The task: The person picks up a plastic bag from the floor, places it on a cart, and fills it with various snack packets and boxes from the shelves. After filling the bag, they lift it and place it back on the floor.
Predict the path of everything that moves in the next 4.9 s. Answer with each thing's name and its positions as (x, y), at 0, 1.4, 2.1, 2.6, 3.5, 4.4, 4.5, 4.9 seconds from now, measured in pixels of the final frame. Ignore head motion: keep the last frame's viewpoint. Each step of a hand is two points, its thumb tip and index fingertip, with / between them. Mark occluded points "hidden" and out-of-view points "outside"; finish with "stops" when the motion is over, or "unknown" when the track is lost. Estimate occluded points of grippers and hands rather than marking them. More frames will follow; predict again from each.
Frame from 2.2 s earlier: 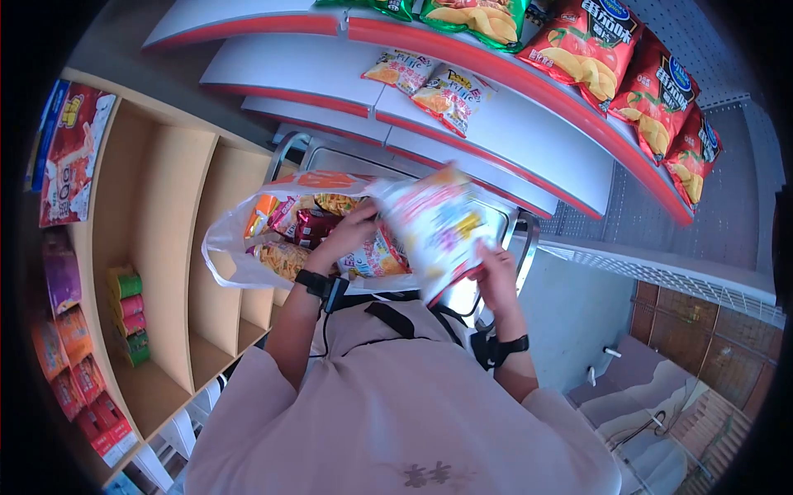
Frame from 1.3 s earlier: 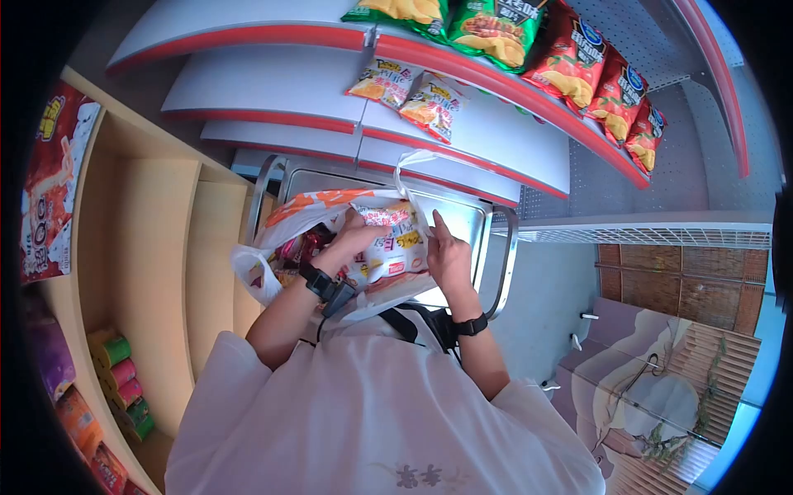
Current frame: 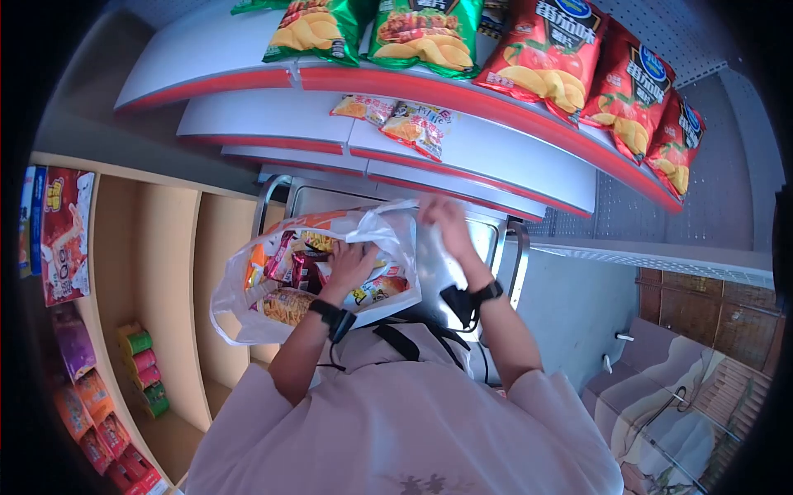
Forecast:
white plastic bag with orange print: (316, 272) (298, 280) (342, 276) (322, 282) (295, 290) (275, 320) (275, 313) (320, 289)
white potato snack packet: (378, 282) (360, 298) (360, 298) (360, 298) (360, 298) (347, 316) (350, 312) (381, 295)
white potato snack packet: (416, 127) (326, 257) (327, 259) (327, 259) (327, 259) (312, 283) (316, 273) (358, 252)
white potato snack packet: (364, 108) (364, 108) (373, 112) (347, 152) (286, 275) (259, 304) (266, 300) (299, 270)
left hand: (379, 246)/(364, 231) (315, 281)/(301, 241) (380, 112)/(358, 90) (340, 175)/(331, 123) (318, 304)/(271, 269) (213, 313)/(212, 289) (211, 318)/(213, 294) (245, 318)/(252, 311)
right hand: (421, 209)/(417, 207) (337, 280)/(351, 261) (406, 309)/(408, 297) (419, 297)/(438, 275) (387, 272)/(398, 271) (409, 253)/(411, 266) (416, 253)/(416, 268) (422, 239)/(431, 248)

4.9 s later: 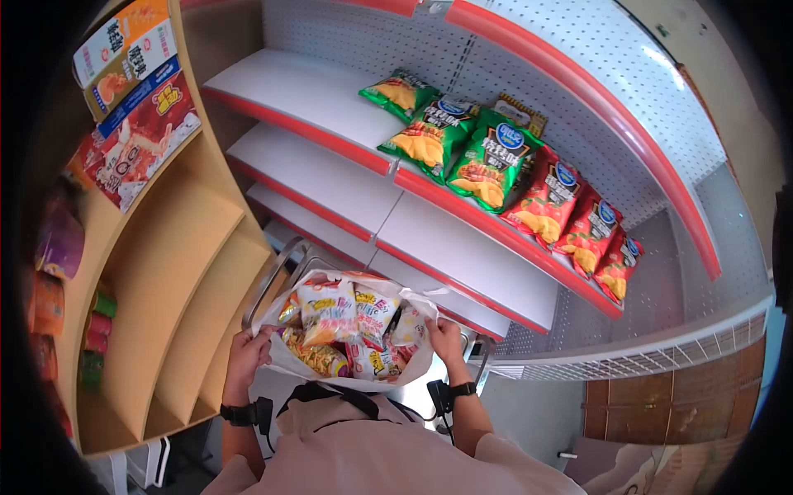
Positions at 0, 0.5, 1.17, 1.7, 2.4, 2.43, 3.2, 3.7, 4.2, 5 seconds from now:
white plastic bag with orange print: (347, 329) (348, 338) (362, 333) (364, 328) (355, 356) (358, 367) outside outside outside outside
white potato snack packet: (373, 360) (379, 361) (376, 362) (375, 364) hidden hidden hidden hidden outside hidden
white potato snack packet: (375, 314) (373, 311) (379, 317) (376, 314) hidden hidden hidden hidden outside hidden
white potato snack packet: (328, 311) (326, 314) (336, 311) (339, 299) hidden hidden hidden hidden outside hidden
white plastic bag with orange print: hidden hidden hidden hidden hidden hidden (315, 491) (315, 491) (325, 492) outside
left hand: (268, 330)/(274, 328) (274, 354)/(271, 346) (293, 334)/(294, 320) (332, 308)/(336, 312) (367, 396)/(361, 372) (368, 409)/(362, 379) outside outside outside outside
right hand: (427, 318)/(429, 327) (425, 309)/(436, 323) (439, 329)/(446, 337) (416, 349)/(428, 354) (347, 408)/(352, 407) (346, 417)/(350, 416) outside outside (309, 492)/(311, 494) outside

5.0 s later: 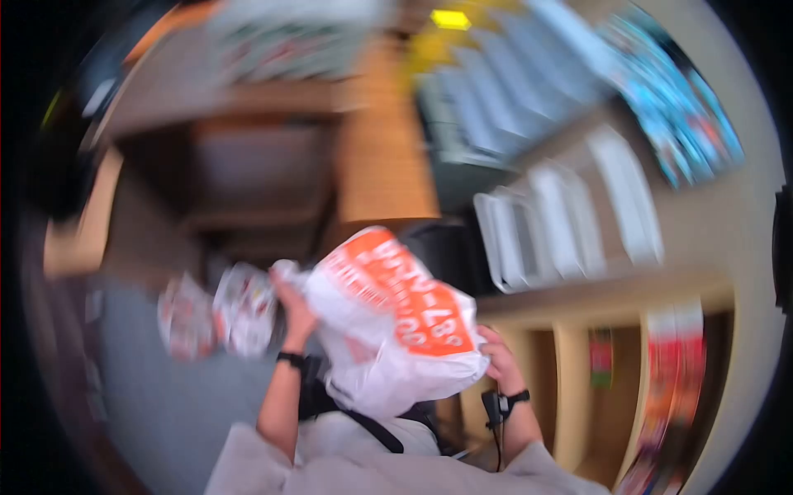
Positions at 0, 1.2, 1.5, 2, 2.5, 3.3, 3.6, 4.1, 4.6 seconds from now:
white plastic bag with orange print: (390, 322) (454, 481) (448, 484) outside outside outside outside outside outside
left hand: (330, 296)/(290, 274) (502, 447)/(504, 442) (484, 482)/(491, 489) (446, 481)/(448, 494) (432, 491)/outside outside outside outside outside
right hand: (478, 352)/(465, 330) outside outside outside outside unknown

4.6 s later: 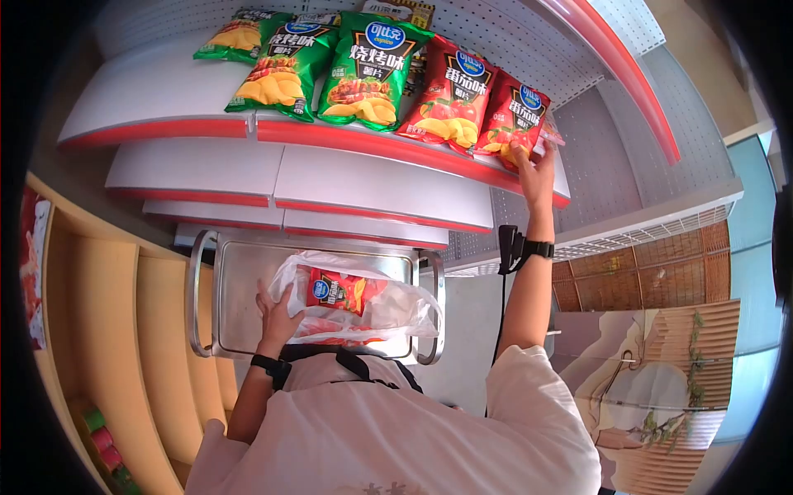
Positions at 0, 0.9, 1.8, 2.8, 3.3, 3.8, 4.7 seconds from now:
white plastic bag with orange print: (353, 301) (343, 291) (336, 294) (337, 292) (329, 292) stops
red chip bag: (514, 121) (319, 314) stops
red chip bag: (451, 95) (451, 95) (379, 196) (364, 295) stops
left hand: (298, 313)/(289, 284) (290, 319)/(279, 277) (279, 308)/(275, 275) (285, 324)/(282, 291) (269, 315)/(260, 278) (275, 323)/(270, 276) (256, 311)/(269, 269)
right hand: (521, 147)/(536, 145) (339, 311)/(330, 292) (404, 243)/(432, 209) (375, 302)/(385, 271) (421, 305)/(419, 307) (423, 293)/(426, 279) (414, 294)/(402, 271)

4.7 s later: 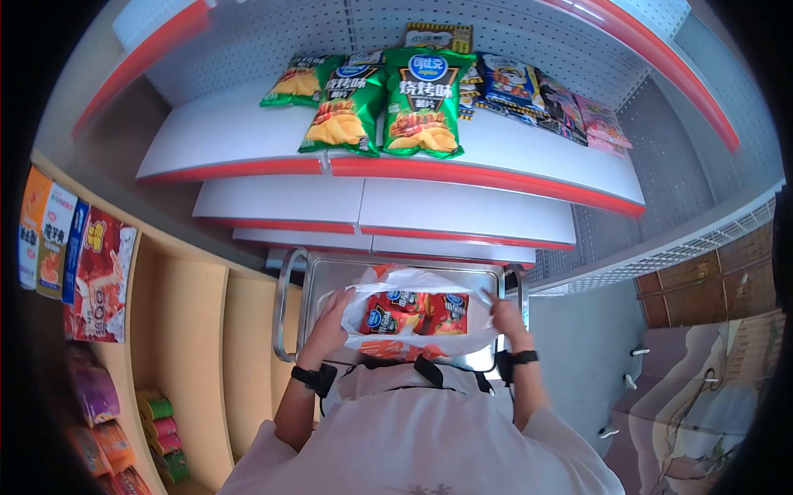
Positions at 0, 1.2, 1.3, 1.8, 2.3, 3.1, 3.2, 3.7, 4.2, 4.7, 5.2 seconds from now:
white plastic bag with orange print: (411, 314) (432, 321) (430, 319) (421, 310) (433, 306) (432, 306) (433, 305) (420, 307) (404, 310) (411, 315) (403, 312)
green chip bag: (346, 109) (404, 301) (390, 295) (390, 282) (376, 308) stops
green chip bag: (424, 103) (424, 103) (424, 103) (424, 103) (426, 89) (444, 307) (445, 302) (433, 292) stops
yellow noodle snack packet: (439, 38) (439, 38) (439, 38) (439, 38) (439, 38) (439, 38) (439, 38) (439, 38) (432, 92) (431, 330) (453, 333)
left hand: (339, 327)/(353, 291) (412, 318)/(412, 289) (404, 305)/(400, 276) (398, 296)/(381, 276) (444, 121)/(414, 67) (436, 303)/(460, 285) (425, 298)/(434, 270) (348, 309)/(348, 302) (338, 351)/(343, 340) (341, 338)/(347, 324) (315, 88)/(294, 59)
right hand: (496, 315)/(484, 292) (515, 323)/(513, 315) (519, 328)/(518, 320) (521, 322)/(520, 314) (523, 303)/(526, 293) (503, 307)/(509, 300) (514, 305)/(522, 300) (449, 198)/(473, 165) (420, 142)/(440, 122) (432, 335)/(433, 315) (456, 345)/(474, 310)

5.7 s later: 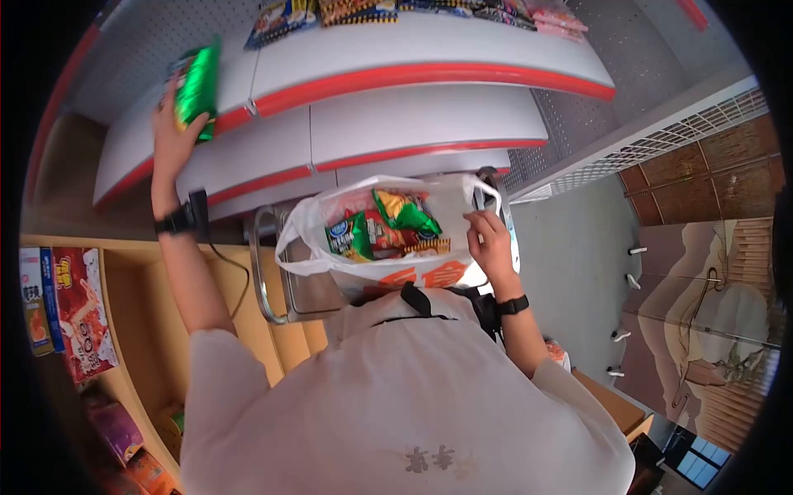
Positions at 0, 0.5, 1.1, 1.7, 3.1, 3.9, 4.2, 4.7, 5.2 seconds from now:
white plastic bag with orange print: (390, 235) (385, 231) (382, 242) (384, 238) (388, 244) (391, 233) (386, 239) (396, 234) (408, 236)
green chip bag: (195, 89) (404, 253) (416, 249) (416, 249) (416, 249) (416, 249) (416, 249) hidden hidden
stack of blue noodle snack packets: (281, 19) (281, 19) (281, 19) (289, 7) (390, 225) (390, 225) (390, 225) (390, 225) (388, 215)
stack of yellow noodle snack packets: (358, 10) (358, 10) (358, 10) (358, 10) (358, 10) outside (290, 66) (426, 239) (452, 230)
left hand: (204, 114)/(185, 73) (388, 281)/(397, 239) (350, 278)/(344, 258) (292, 16)/(283, 21) (389, 175)/(386, 165) (333, 2)/(330, 1) (277, 107)/(264, 82) (406, 245)/(402, 218) (392, 234)/(372, 217)
right hand: (471, 229)/(466, 219) (423, 292)/(423, 290) (426, 289)/(421, 282) (450, 270)/(449, 257) (436, 261)/(436, 249) (448, 251)/(446, 240) (448, 245)/(447, 232) (469, 237)/(469, 220) (497, 235)/(508, 213)

